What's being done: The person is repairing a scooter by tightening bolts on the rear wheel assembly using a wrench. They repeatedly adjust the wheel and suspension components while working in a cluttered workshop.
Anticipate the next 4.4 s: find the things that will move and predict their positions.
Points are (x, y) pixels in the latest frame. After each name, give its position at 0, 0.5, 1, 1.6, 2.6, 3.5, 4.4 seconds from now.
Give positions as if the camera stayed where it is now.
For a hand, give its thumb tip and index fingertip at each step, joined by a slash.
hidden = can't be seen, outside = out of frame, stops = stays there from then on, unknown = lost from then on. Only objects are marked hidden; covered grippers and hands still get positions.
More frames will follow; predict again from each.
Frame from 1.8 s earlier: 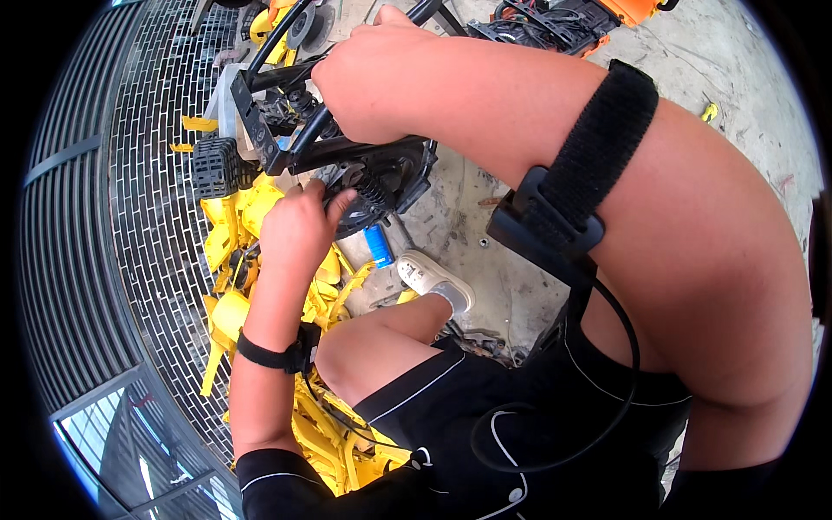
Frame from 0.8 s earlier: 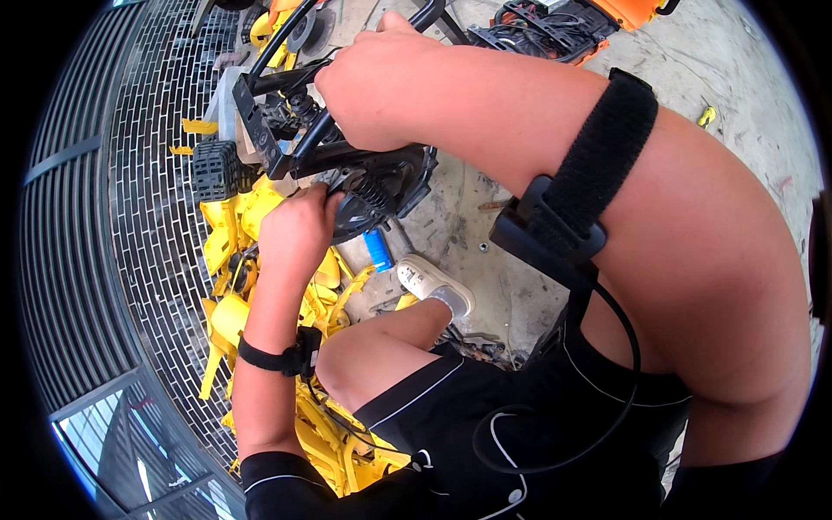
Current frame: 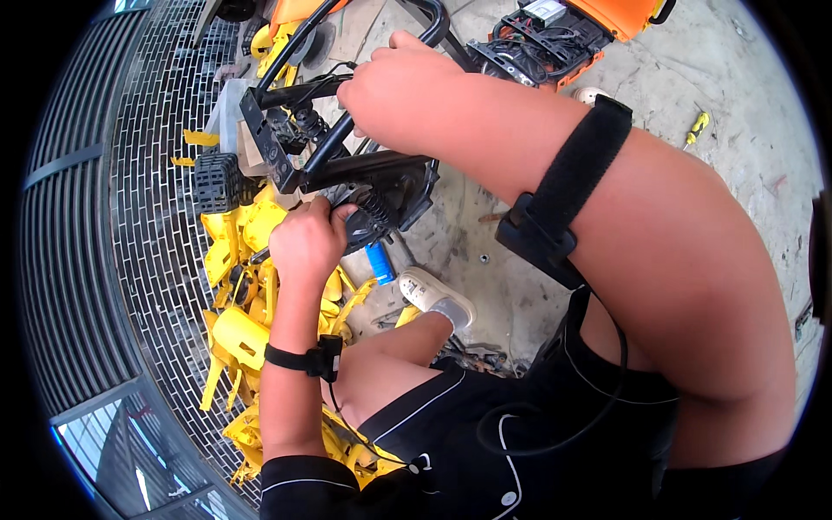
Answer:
black-handled adjustable wrench: (335, 205) (315, 224) (331, 218) (354, 220) (357, 219) hidden (313, 230)
left hand: (348, 205)/(322, 221) (358, 210)/(327, 221) (327, 234)/(310, 242) (352, 238)/(345, 243) (351, 240)/(347, 249) (424, 245)/(420, 254) (316, 239)/(301, 254)
right hand: (373, 132)/(373, 104) (370, 128)/(381, 102) (383, 123)/(392, 98) (398, 113)/(392, 90) (393, 119)/(389, 95) (389, 124)/(381, 100) (373, 116)/(377, 93)

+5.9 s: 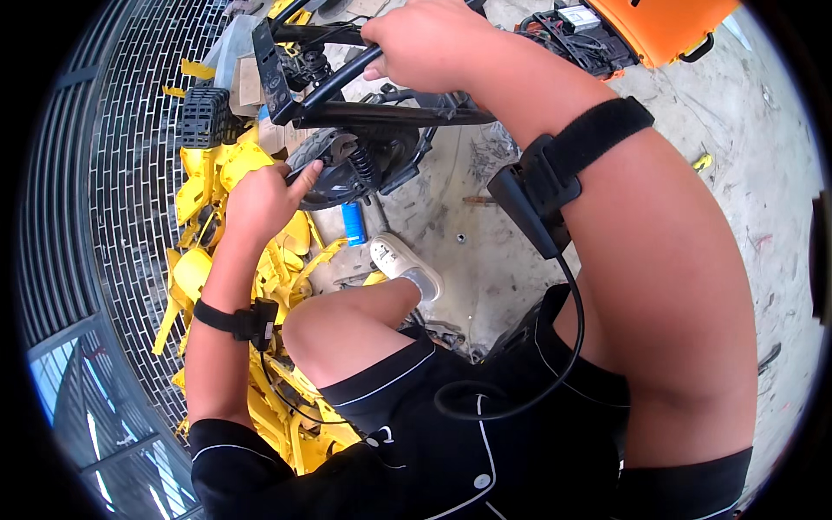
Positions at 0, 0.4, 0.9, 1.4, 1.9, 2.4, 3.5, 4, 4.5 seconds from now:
black-handled adjustable wrench: (307, 166) (312, 164) (312, 162) (311, 160) (307, 154) (315, 155) (317, 153) (315, 152) (324, 166)
left hand: (321, 166)/(288, 192) (328, 164)/(295, 184) (330, 163)/(293, 183) (329, 163)/(288, 178) (326, 158)/(286, 169) (330, 160)/(290, 171) (333, 160)/(289, 172) (327, 159)/(289, 175) (333, 165)/(308, 183)

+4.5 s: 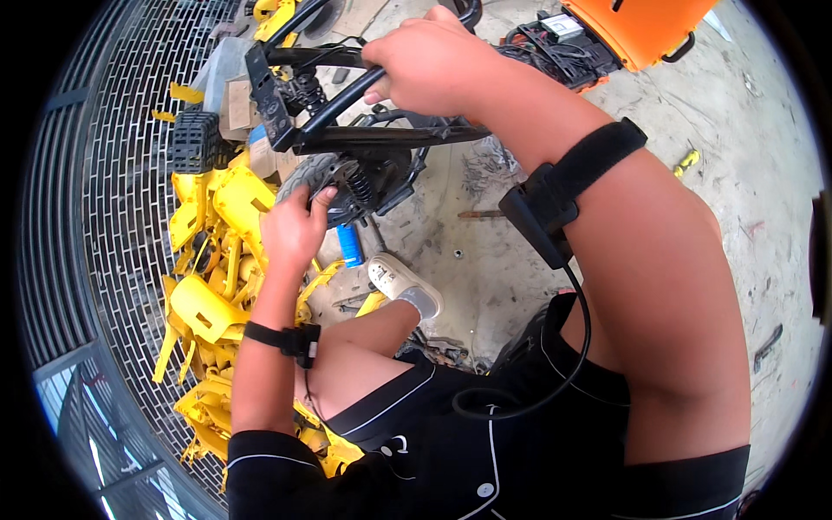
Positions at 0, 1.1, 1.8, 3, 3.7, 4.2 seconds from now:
black-handled adjustable wrench: (322, 188) (367, 190) (437, 162) (454, 138) stops
left hand: (332, 186)/(306, 205) (375, 191)/(372, 207) (454, 148)/(445, 150) (441, 129)/(466, 122) (363, 128)/(378, 126) (361, 123)/(368, 132)
right hand: (373, 95)/(385, 73) (402, 93)/(404, 69) (423, 89)/(410, 66) (469, 151)/(482, 129) (462, 152)/(498, 139) (459, 152)/(486, 130)

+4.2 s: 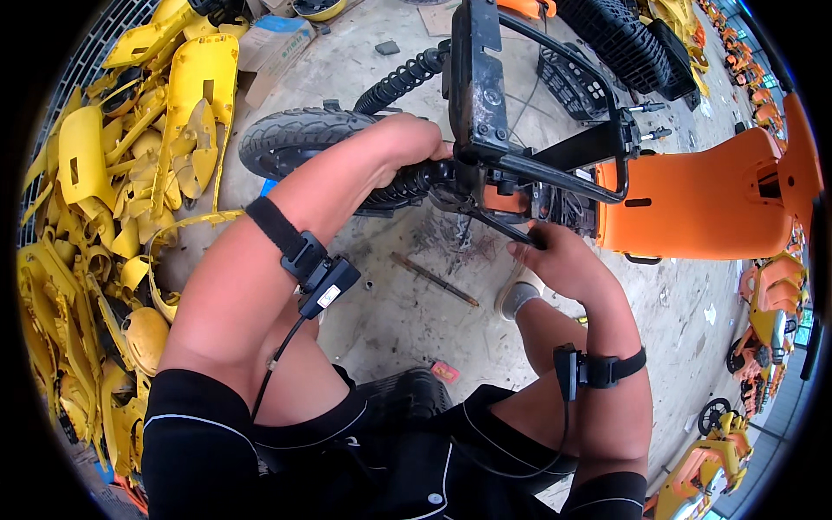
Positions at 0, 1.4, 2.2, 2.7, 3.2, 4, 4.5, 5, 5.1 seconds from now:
black-handled adjustable wrench: (504, 229) (492, 194) (403, 194) (370, 195) (397, 216) (440, 222) (500, 226) (512, 206) (497, 191)
left hand: (452, 148)/(439, 155) (466, 148)/(465, 158) (344, 97)/(360, 100) (252, 85)/(268, 80) (285, 101)/(298, 99) (328, 142)/(334, 135) (390, 146)/(392, 141) (396, 146)/(401, 138) (390, 143)/(396, 135)
right hand: (514, 250)/(528, 242) (540, 203)/(558, 186) (310, 151)/(318, 137) (268, 218)/(273, 211) (341, 257)/(344, 248) (432, 253)/(418, 244) (520, 252)/(532, 238) (570, 229)/(584, 206) (551, 211)/(556, 182)

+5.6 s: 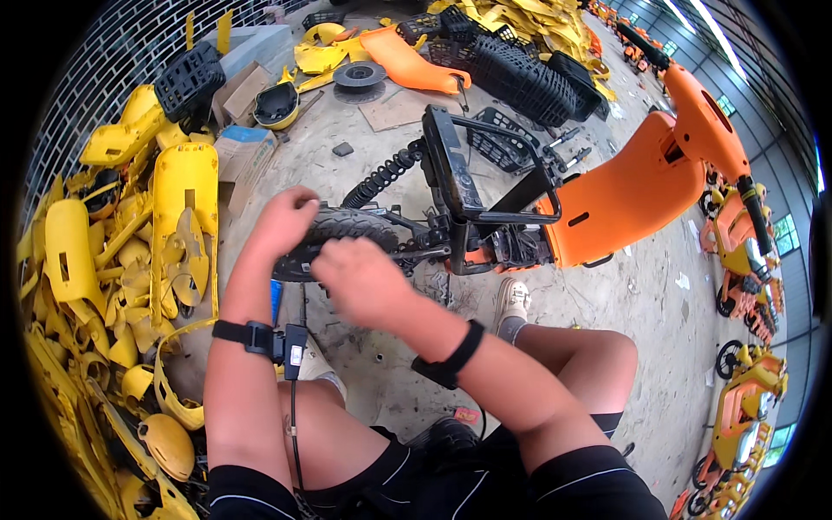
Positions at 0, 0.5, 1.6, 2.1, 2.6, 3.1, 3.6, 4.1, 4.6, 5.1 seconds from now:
black-handled adjustable wrench: (410, 256) (421, 285) (493, 329) (506, 295) (420, 305) (513, 238) (456, 267) (451, 262) (446, 263) (444, 295)
small metal spanner: hidden hidden hidden hidden hidden (399, 225) (401, 228) (403, 231) (402, 235) (370, 245)
left hand: (316, 204)/(315, 201) (305, 222)/(304, 218) (419, 235)/(427, 224) (423, 236)/(430, 224) (430, 275)/(430, 283) (391, 239)/(385, 235) (396, 241)/(394, 233) (395, 242)/(398, 230) (401, 244)/(406, 232) (379, 252)/(380, 250)
right hand: (338, 287)/(328, 274) (393, 326)/(394, 322) (525, 322)/(525, 314) (492, 318)/(491, 344) (393, 326)/(394, 353) (505, 240)/(508, 236) (444, 269)/(444, 278) (436, 249)/(426, 267) (436, 250)/(424, 266) (430, 281)/(425, 285)

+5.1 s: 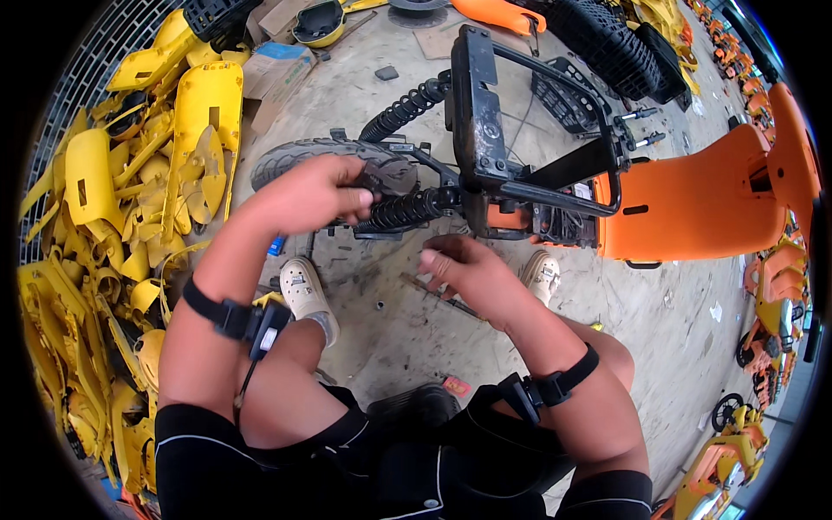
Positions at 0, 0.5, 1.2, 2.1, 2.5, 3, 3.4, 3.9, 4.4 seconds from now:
black-handled adjustable wrench: (445, 270) (469, 302) (414, 298) (424, 280) (443, 267) (486, 231) (486, 229) (491, 234) (517, 228)
small metal spanner: (364, 191) (425, 244) (410, 228) (394, 241) (390, 234) hidden hidden hidden hidden
left hand: (372, 202)/(377, 198) (430, 262)/(420, 241) (404, 241)/(402, 224) (389, 252)/(393, 236) (390, 246)/(392, 231) (392, 235)/(392, 229) (386, 235)/(387, 229) (384, 234)/(387, 221) (392, 231)/(395, 219)
right hand: (427, 252)/(426, 249) (454, 304)/(452, 317) (418, 266)/(399, 279) (433, 237)/(412, 250) (434, 243)/(439, 253) (491, 241)/(513, 243) (485, 248)/(509, 245) (478, 235)/(495, 238) (525, 246)/(542, 245)

